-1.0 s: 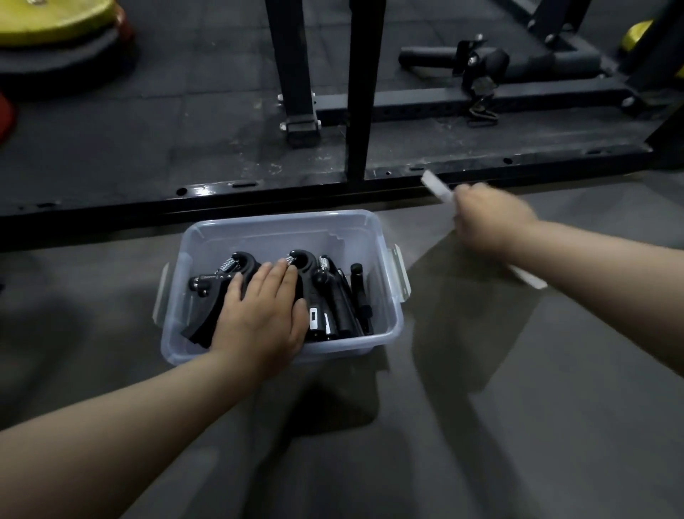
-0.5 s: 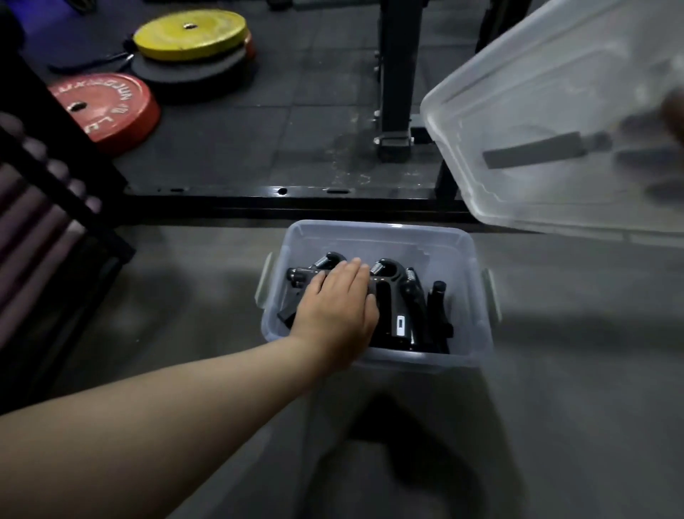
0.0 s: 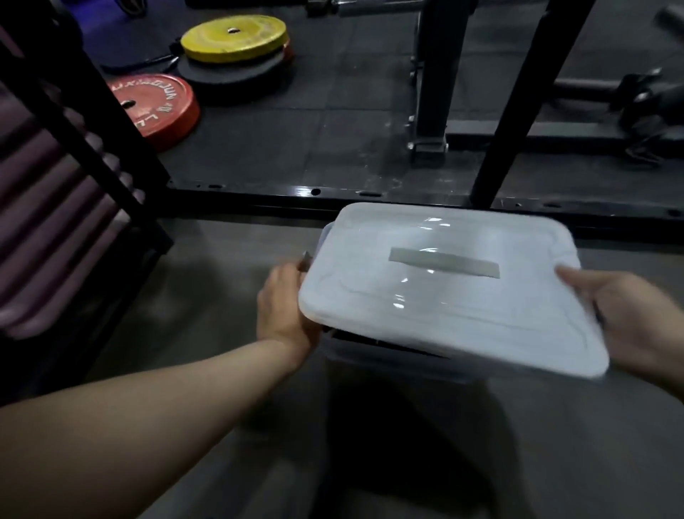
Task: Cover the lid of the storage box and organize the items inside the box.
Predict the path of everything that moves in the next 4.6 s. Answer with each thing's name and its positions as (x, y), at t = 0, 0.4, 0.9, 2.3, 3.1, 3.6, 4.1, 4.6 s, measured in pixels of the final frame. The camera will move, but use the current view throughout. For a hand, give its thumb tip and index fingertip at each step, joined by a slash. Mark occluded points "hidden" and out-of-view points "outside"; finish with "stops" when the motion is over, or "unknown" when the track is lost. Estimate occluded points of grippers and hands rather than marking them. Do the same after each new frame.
white plastic box lid with gray handle: (449, 280) (420, 288) (415, 289) (413, 291) (421, 292) stops
left hand: (317, 291)/(315, 278) (302, 272)/(312, 275) (320, 279)/(308, 260) (323, 278)/(311, 263) (330, 273)/(312, 265) (337, 271)/(318, 264) (335, 270)/(316, 264) (349, 273)/(316, 260)
right hand: (554, 277)/(529, 285) (517, 277)/(519, 307) (498, 290)/(522, 265) (484, 288)/(512, 264) (495, 285)/(527, 284) (512, 282)/(524, 288) (513, 286)/(530, 281) (493, 292)/(544, 271)

